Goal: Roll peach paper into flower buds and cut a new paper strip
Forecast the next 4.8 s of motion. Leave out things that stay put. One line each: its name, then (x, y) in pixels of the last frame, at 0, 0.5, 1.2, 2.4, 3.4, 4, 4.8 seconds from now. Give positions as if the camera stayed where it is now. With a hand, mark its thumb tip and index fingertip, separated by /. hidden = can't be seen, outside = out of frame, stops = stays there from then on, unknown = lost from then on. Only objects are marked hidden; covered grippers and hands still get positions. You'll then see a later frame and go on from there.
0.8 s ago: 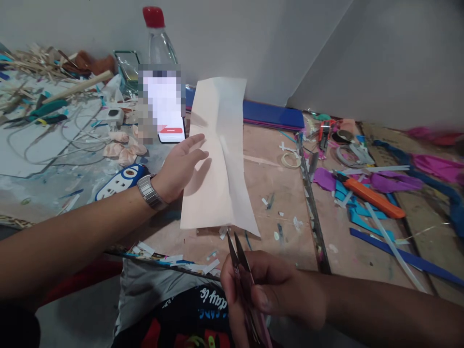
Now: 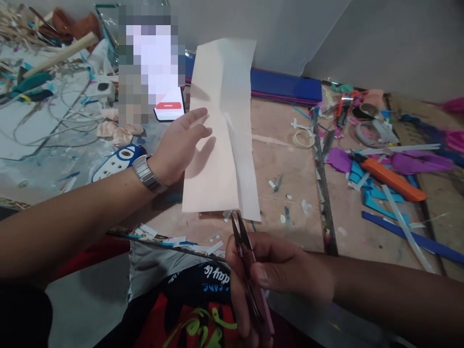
peach paper sheet: (222, 130) (222, 126) (231, 119) (232, 118) stops
pink thread snips: (251, 271) (251, 260) (254, 214) (260, 227) stops
left hand: (212, 131)/(213, 111) (210, 132)/(213, 112) (231, 156)/(237, 139) (227, 158)/(231, 130) stops
right hand: (254, 265)/(242, 273) (250, 255)/(243, 263) (250, 202)/(237, 211) (260, 211)/(250, 232) (258, 212)/(251, 234) stops

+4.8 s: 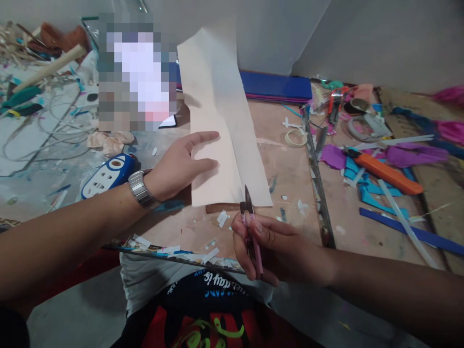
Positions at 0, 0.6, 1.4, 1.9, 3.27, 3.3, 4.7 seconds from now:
right hand: (246, 217)/(244, 241) (247, 217)/(245, 245) (245, 217)/(247, 253) (247, 216)/(247, 251) (250, 212)/(245, 239) stops

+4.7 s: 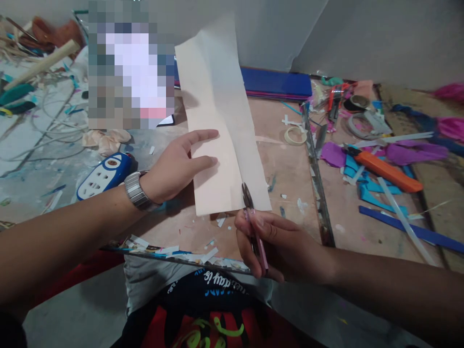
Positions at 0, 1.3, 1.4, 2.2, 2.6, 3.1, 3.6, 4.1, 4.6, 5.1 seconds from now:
pink thread snips: (254, 226) (250, 219) (249, 218) (248, 219) (250, 219) (248, 216) stops
left hand: (218, 161)/(221, 134) (215, 161)/(220, 132) (215, 161)/(219, 133) (210, 161)/(217, 132) (212, 162)/(221, 134) (207, 160)/(218, 132) stops
right hand: (247, 212)/(246, 238) (249, 207)/(227, 229) (247, 209)/(229, 231) (245, 219)/(223, 230) (248, 216)/(224, 233) (248, 218)/(225, 231) (246, 214)/(232, 232) (247, 213)/(234, 232) stops

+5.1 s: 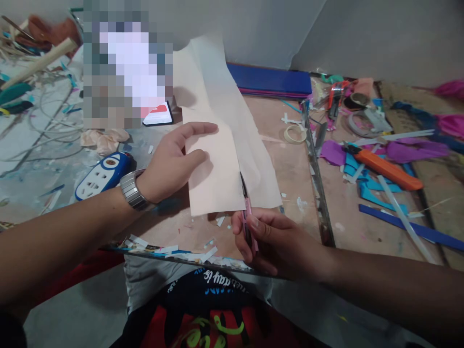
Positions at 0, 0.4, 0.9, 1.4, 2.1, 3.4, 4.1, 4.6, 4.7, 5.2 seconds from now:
peach paper sheet: (219, 124) (219, 124) (219, 122) (222, 126) (224, 131) (224, 143) (222, 142) (220, 139) (220, 138) (217, 136)
pink thread snips: (248, 213) (249, 212) (251, 212) (253, 210) (258, 214) (259, 212) (256, 213) (257, 218) (254, 217) (251, 210)
left hand: (207, 156)/(218, 131) (205, 155)/(217, 132) (203, 155)/(216, 130) (205, 155)/(216, 136) (212, 147)/(215, 138) (219, 150)/(218, 141) (219, 152)/(215, 146) (219, 152)/(214, 144) (218, 152)/(213, 142) (216, 150)/(211, 134)
right hand: (244, 215)/(236, 233) (247, 214)/(233, 231) (252, 216)/(231, 227) (250, 216)/(228, 224) (258, 216)/(232, 232) (254, 210)/(262, 267) (253, 205)/(252, 249) (257, 201)/(223, 217) (254, 202)/(222, 210) (252, 201)/(232, 214)

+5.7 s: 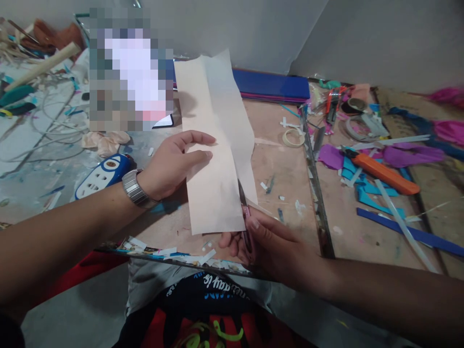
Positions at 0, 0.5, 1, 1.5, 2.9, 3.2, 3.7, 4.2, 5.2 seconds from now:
pink thread snips: (245, 217) (241, 226) (249, 224) (243, 234) (252, 219) (253, 219) (253, 219) (254, 219) (258, 216)
right hand: (244, 216)/(230, 237) (240, 225)/(230, 234) (248, 227)/(241, 233) (240, 244)/(229, 244) (249, 226)/(249, 246) (251, 226)/(245, 243) (250, 226)/(249, 245) (251, 223)/(252, 245) (258, 219)/(258, 243)

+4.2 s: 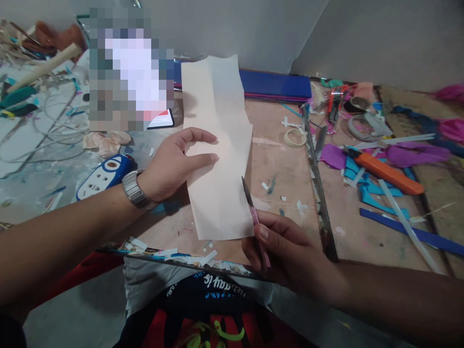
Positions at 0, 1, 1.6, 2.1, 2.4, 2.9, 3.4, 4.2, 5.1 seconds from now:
right hand: (253, 224)/(253, 246) (260, 220)/(260, 244) (258, 213)/(258, 243) (257, 214)/(255, 239) (255, 215)/(250, 236) (252, 217)/(247, 233) (257, 214)/(253, 234) (257, 214)/(259, 246) (260, 212)/(260, 244)

